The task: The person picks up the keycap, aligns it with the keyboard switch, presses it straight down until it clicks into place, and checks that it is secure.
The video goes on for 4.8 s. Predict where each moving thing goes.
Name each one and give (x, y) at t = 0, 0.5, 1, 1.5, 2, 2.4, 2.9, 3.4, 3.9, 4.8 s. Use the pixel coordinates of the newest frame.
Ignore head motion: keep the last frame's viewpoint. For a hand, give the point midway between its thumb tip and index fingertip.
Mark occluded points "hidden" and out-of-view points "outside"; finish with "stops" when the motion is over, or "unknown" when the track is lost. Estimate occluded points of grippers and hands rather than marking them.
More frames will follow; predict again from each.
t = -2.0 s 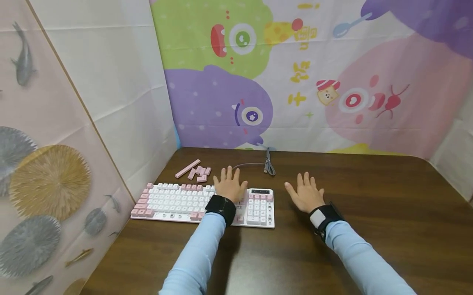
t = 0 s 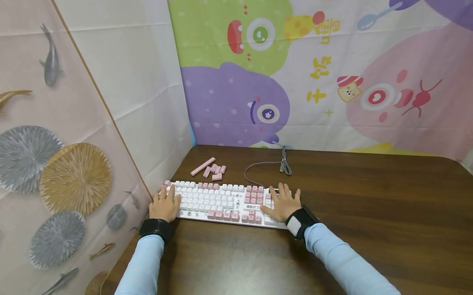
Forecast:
pink and white wired keyboard: (222, 203) (237, 207) (262, 212) (284, 216) (314, 222) (328, 225) (336, 229) (341, 233) stops
left hand: (177, 188) (187, 191) (208, 197) (227, 200) (252, 204) (265, 207) (270, 210) (274, 213) stops
right hand: (263, 194) (275, 196) (302, 201) (325, 206) (357, 213) (372, 214) (380, 218) (386, 220) (388, 221) (390, 229)

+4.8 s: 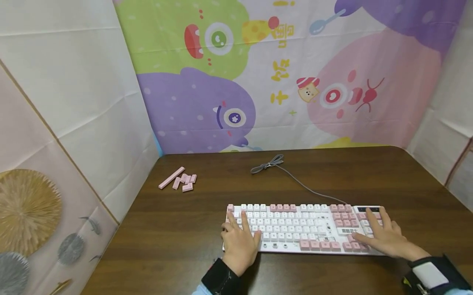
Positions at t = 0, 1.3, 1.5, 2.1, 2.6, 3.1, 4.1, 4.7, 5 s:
long pink spacebar keycap: (171, 178) (171, 178) (171, 178) (175, 177) (174, 177) (174, 177) (189, 172) (226, 177) (240, 186)
left hand: (248, 218) (187, 200) (173, 190) (167, 182) (170, 184) (168, 185) (181, 180) (216, 182) (227, 189)
right hand: (353, 217) (354, 229) stops

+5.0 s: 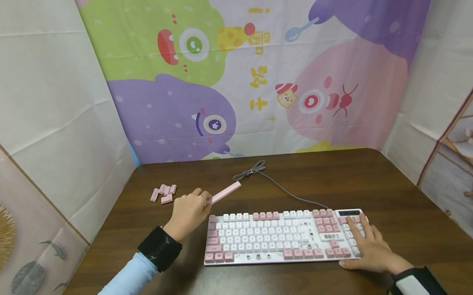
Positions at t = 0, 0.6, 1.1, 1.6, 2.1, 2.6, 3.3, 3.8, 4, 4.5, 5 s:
long pink spacebar keycap: (222, 194) (243, 213) (260, 245) (259, 253) (260, 253) (259, 253) (259, 254) stops
left hand: (209, 198) (226, 215) (238, 241) (239, 249) (238, 249) (238, 248) (235, 249) (234, 250) stops
right hand: (336, 233) (317, 240) (273, 242) (270, 248) (271, 250) (276, 249) (274, 250) (274, 251) (274, 251) stops

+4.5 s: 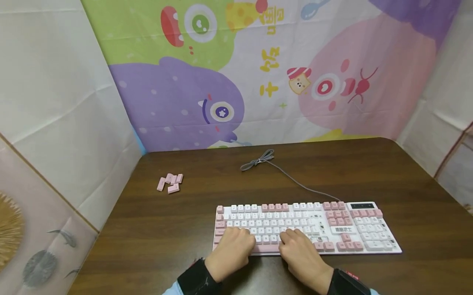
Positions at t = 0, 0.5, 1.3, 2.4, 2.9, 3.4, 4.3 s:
left hand: (241, 245) (241, 245) (241, 244) (245, 245) (247, 245) (238, 235) (181, 205)
right hand: (284, 245) (284, 248) (282, 251) (367, 235) stops

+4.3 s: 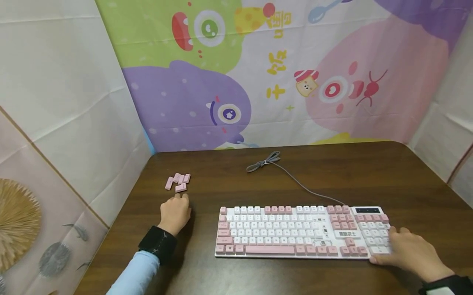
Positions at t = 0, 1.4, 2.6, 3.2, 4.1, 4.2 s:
pink shift keycap: (169, 184) (169, 181) (169, 190) (180, 203) (234, 209) (238, 209)
left hand: (187, 203) (170, 187) (166, 193) (176, 205) (223, 209) (228, 209)

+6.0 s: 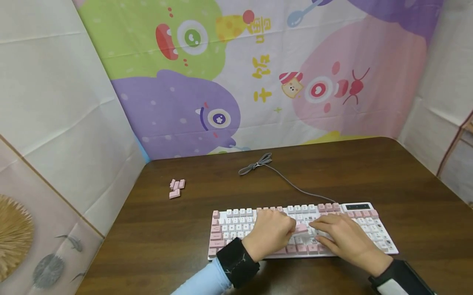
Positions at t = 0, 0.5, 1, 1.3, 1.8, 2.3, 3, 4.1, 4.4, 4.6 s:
pink shift keycap: (299, 229) (313, 233) (316, 236) stops
left hand: (282, 227) (295, 232) (297, 235) (298, 236) (298, 232) (298, 234) (304, 247) (305, 251) stops
right hand: (308, 227) (313, 228) (314, 232) (316, 231) (315, 230) (316, 232) (318, 232) (317, 240) stops

